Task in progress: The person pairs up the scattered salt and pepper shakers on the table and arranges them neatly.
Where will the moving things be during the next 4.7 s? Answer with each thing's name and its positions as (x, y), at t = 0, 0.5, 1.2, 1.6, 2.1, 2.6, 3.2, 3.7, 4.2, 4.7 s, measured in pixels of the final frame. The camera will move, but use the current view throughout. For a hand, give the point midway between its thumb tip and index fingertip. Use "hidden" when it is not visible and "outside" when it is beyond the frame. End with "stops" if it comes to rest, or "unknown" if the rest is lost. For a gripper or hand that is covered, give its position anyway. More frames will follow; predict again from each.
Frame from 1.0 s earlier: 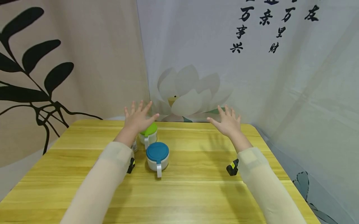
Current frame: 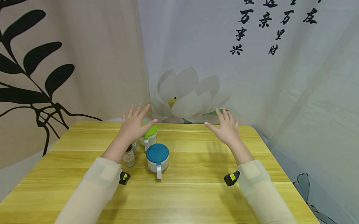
left hand: (150, 112) (147, 114) (142, 120) (138, 121) (133, 125) (128, 129) (123, 133) (120, 134) (116, 137) (118, 139)
right hand: (208, 115) (205, 117) (199, 121) (196, 125) (192, 129) (189, 134) unknown

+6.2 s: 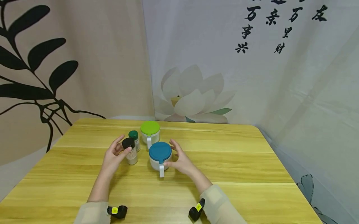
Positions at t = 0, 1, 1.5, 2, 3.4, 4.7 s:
blue-lidded seasoning jar with handle: (160, 156) (160, 156) (160, 156) (160, 156) (161, 157) (170, 155)
black-capped spice shaker: (131, 152) (130, 151) (130, 151) (130, 152) (130, 152) (140, 151)
left hand: (124, 141) (126, 141) (126, 141) (127, 141) (128, 141) (137, 140)

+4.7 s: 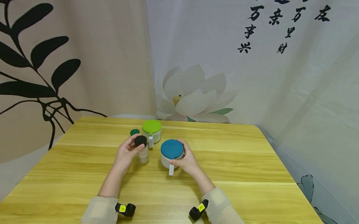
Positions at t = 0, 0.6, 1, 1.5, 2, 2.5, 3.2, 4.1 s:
blue-lidded seasoning jar with handle: (172, 154) (177, 154) (182, 154) (189, 154) (195, 154) (202, 155) (211, 156) (224, 157)
black-capped spice shaker: (142, 150) (150, 150) (155, 151) (161, 151) (166, 151) (174, 152) (183, 154) (193, 156)
left hand: (140, 139) (147, 140) (152, 141) (158, 142) (164, 142) (172, 143) (183, 145) (193, 147)
right hand: (169, 149) (175, 149) (180, 149) (186, 150) (194, 149) (200, 150) (210, 151) (223, 153)

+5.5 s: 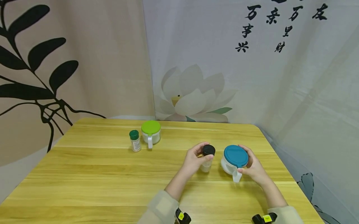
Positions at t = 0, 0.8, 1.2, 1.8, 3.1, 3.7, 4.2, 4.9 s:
black-capped spice shaker: (207, 159) (212, 159) stops
left hand: (208, 149) (213, 150) (215, 151) (215, 151) (216, 150) (215, 150) (212, 149) (211, 148)
right hand: (234, 157) (235, 157) (235, 157) (234, 158) (235, 158) (236, 157) (238, 154) (242, 151)

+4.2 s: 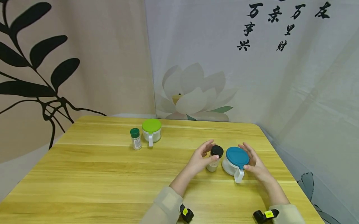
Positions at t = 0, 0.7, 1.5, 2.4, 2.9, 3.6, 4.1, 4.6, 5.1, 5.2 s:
left hand: (213, 147) (212, 147) (209, 145) (201, 143) (196, 142) (188, 141) (183, 141) (176, 141) (167, 135) (164, 134)
right hand: (239, 153) (243, 150) (245, 147) (244, 145) (241, 142) (235, 140) (231, 138) (227, 137) (221, 136) (219, 136)

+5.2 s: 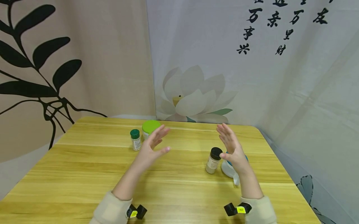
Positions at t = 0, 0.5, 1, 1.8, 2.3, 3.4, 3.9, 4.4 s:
left hand: (164, 136) (155, 131) (145, 127) (135, 123) (129, 122) (124, 125) (125, 127) (128, 127)
right hand: (219, 138) (211, 137) (205, 137) (194, 135) (189, 134) (177, 134) (174, 133) (168, 131)

